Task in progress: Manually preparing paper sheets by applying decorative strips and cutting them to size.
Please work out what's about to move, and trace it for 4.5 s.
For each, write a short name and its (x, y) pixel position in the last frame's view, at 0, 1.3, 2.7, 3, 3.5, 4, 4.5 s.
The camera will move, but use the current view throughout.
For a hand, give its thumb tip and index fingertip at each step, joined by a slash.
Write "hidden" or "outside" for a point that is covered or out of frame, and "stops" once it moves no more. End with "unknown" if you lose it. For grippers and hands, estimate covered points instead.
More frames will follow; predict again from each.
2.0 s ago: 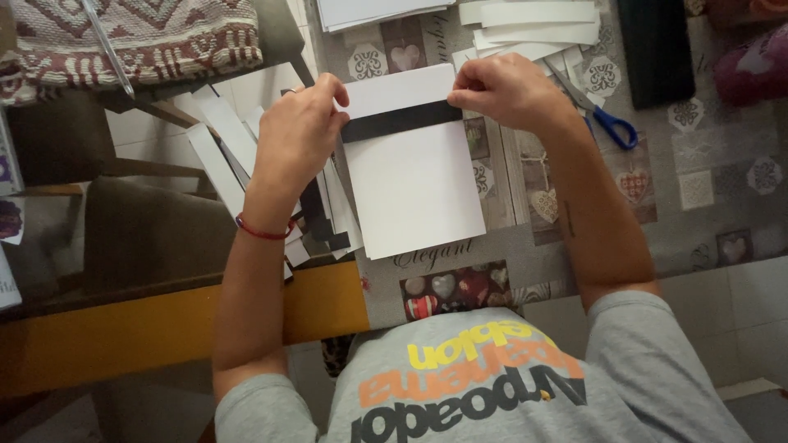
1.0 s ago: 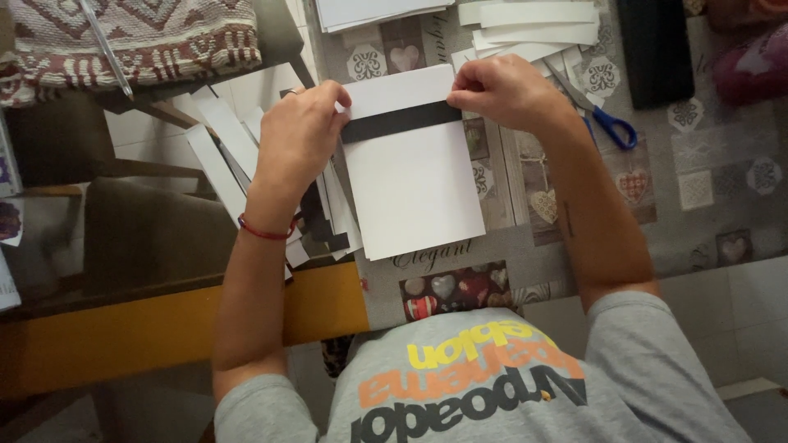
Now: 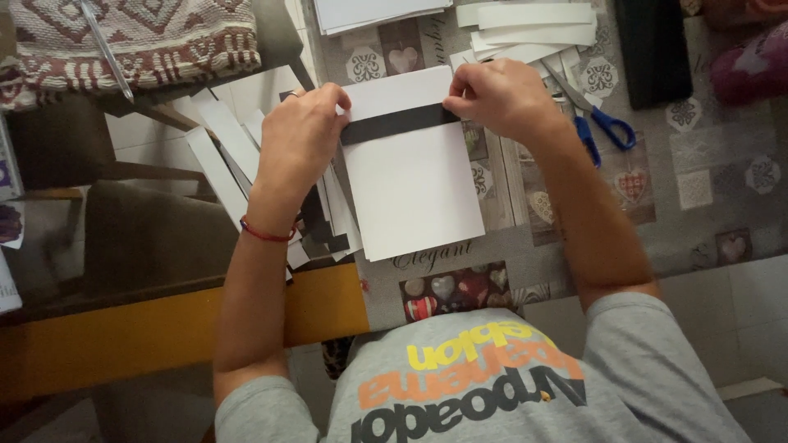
left hand: (342, 115)/(339, 110) (371, 215)/(339, 150) (371, 214)/(351, 148) (373, 213)/(350, 147) (372, 213)/(349, 145) (358, 192)/(327, 140) (361, 193)/(342, 145)
right hand: (445, 101)/(457, 107) (413, 178)/(442, 100) (348, 191)/(357, 122) (399, 167)/(429, 99) (403, 167)/(426, 101) (409, 210)/(420, 140) (414, 259)/(411, 199)

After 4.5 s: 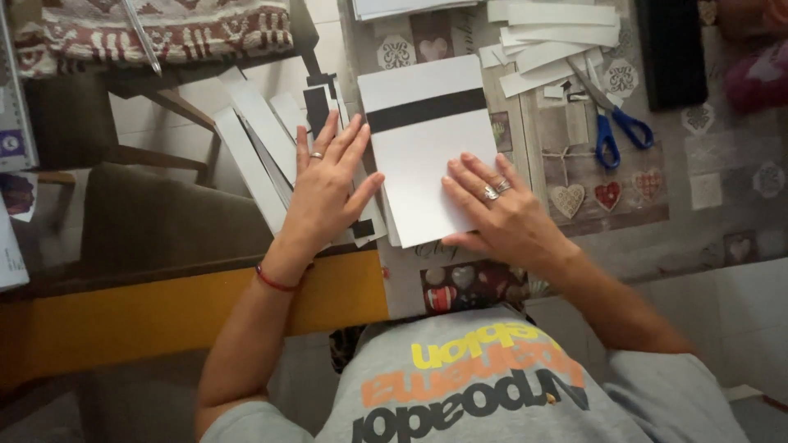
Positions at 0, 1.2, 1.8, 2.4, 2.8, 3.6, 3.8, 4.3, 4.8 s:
white paper sheet: (436, 150) outside outside outside outside outside stops
black strip with white backing: (316, 108) (316, 108) (316, 108) (316, 108) (316, 108) (316, 108) (316, 108) (316, 108) (324, 147)
left hand: (388, 175)/(372, 126) (348, 148)/(337, 110) (347, 148)/(334, 111) (344, 147)/(331, 112) (344, 148)/(332, 112) (291, 124)/(292, 93) (291, 124)/(294, 94) (292, 127)/(297, 96) (315, 116)/(300, 84)
right hand: (440, 242)/(440, 181) outside outside outside outside (374, 121)/(358, 112) (348, 212)/(326, 175) (333, 218)/(321, 180) (336, 222)/(329, 190)

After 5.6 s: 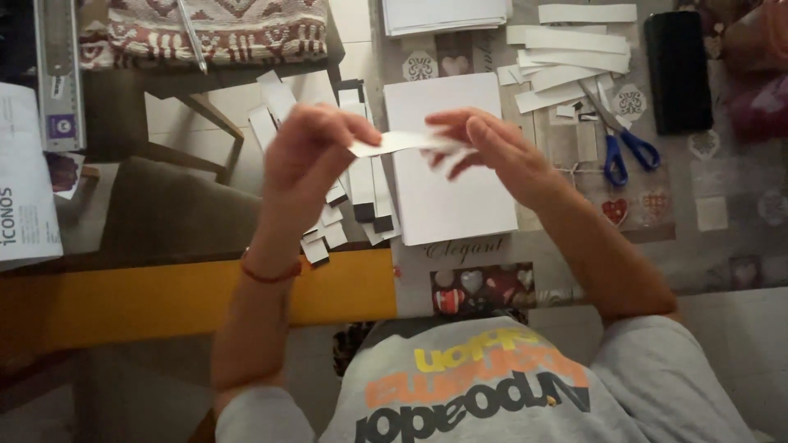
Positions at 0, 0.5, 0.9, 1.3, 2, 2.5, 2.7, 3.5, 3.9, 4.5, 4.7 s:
black strip with white backing: (406, 141) (438, 121) (443, 119) (445, 120) (455, 119) (453, 119) (460, 114) (526, 106) (537, 102) (574, 116) (580, 120)
blue-handled scissors: (613, 126) (613, 126) (613, 126) (613, 126) (613, 126) (613, 126) (613, 126) (612, 132) (617, 135) (617, 184) (584, 184)
left hand: (353, 142)/(348, 140) (390, 128)/(382, 96) (413, 162)/(387, 102) (410, 167)/(396, 116) (405, 172)/(404, 134) (406, 169)/(407, 134) (429, 150)/(428, 112) (527, 104)/(518, 100) (526, 101)/(518, 97) (566, 117)/(556, 113) (572, 120)/(561, 119)
right hand: (471, 126)/(429, 125) (486, 116)/(478, 105) (490, 117)/(483, 102) (494, 117)/(485, 100) (513, 109)/(511, 117) (505, 109)/(507, 114) (509, 107)/(511, 110) (624, 174)/(644, 147) (632, 174)/(642, 158) (590, 220)/(598, 200) (563, 222)/(567, 199)

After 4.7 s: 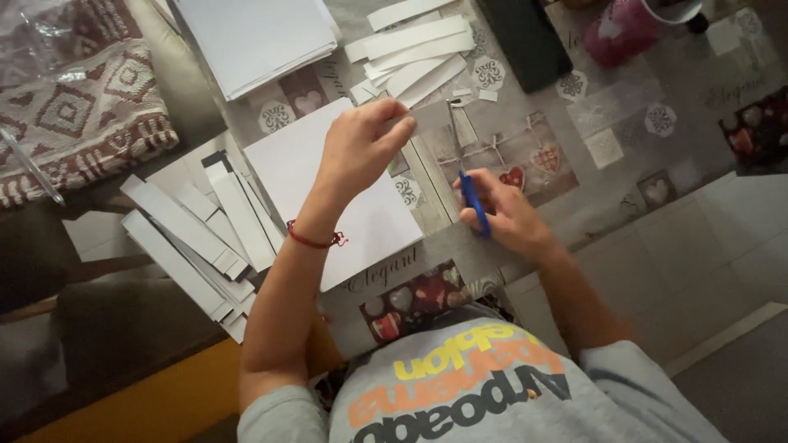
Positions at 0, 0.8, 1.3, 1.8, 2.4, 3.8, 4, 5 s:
black strip with white backing: (425, 117) (443, 117) (455, 115) (459, 114) (455, 103) (261, 165) (258, 162) (311, 130)
blue-handled scissors: (463, 170) (465, 159) (476, 157) (479, 157) (506, 132) (490, 110) stops
left hand: (415, 121)/(411, 120) (435, 122)/(430, 125) (440, 113)/(438, 129) (442, 113)/(437, 131) (440, 103)/(437, 124) (246, 174)/(257, 186) (243, 171)/(259, 181) (311, 147)/(318, 135)
right hand: (455, 214)/(457, 187) (453, 204)/(456, 184) (464, 200)/(463, 187) (465, 195)/(467, 186) (485, 162)/(495, 153) (362, 151)/(357, 95) (365, 144)/(358, 93) (323, 120)/(314, 113)

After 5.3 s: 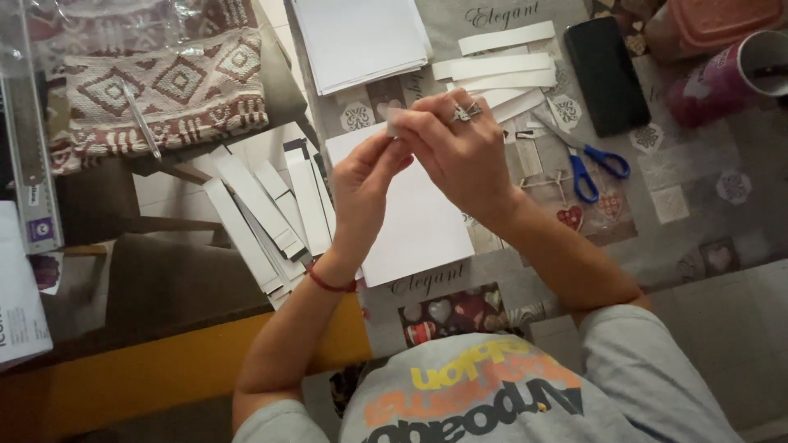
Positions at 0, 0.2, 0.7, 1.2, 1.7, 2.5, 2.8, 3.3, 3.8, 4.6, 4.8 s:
left hand: (400, 144)/(407, 126) (399, 144)/(401, 119) (408, 153)/(403, 123) (414, 156)/(408, 119) (412, 158)/(409, 124) (409, 152)/(406, 119) (408, 156)/(405, 123) (408, 155)/(411, 123) (402, 153)/(406, 126) stops

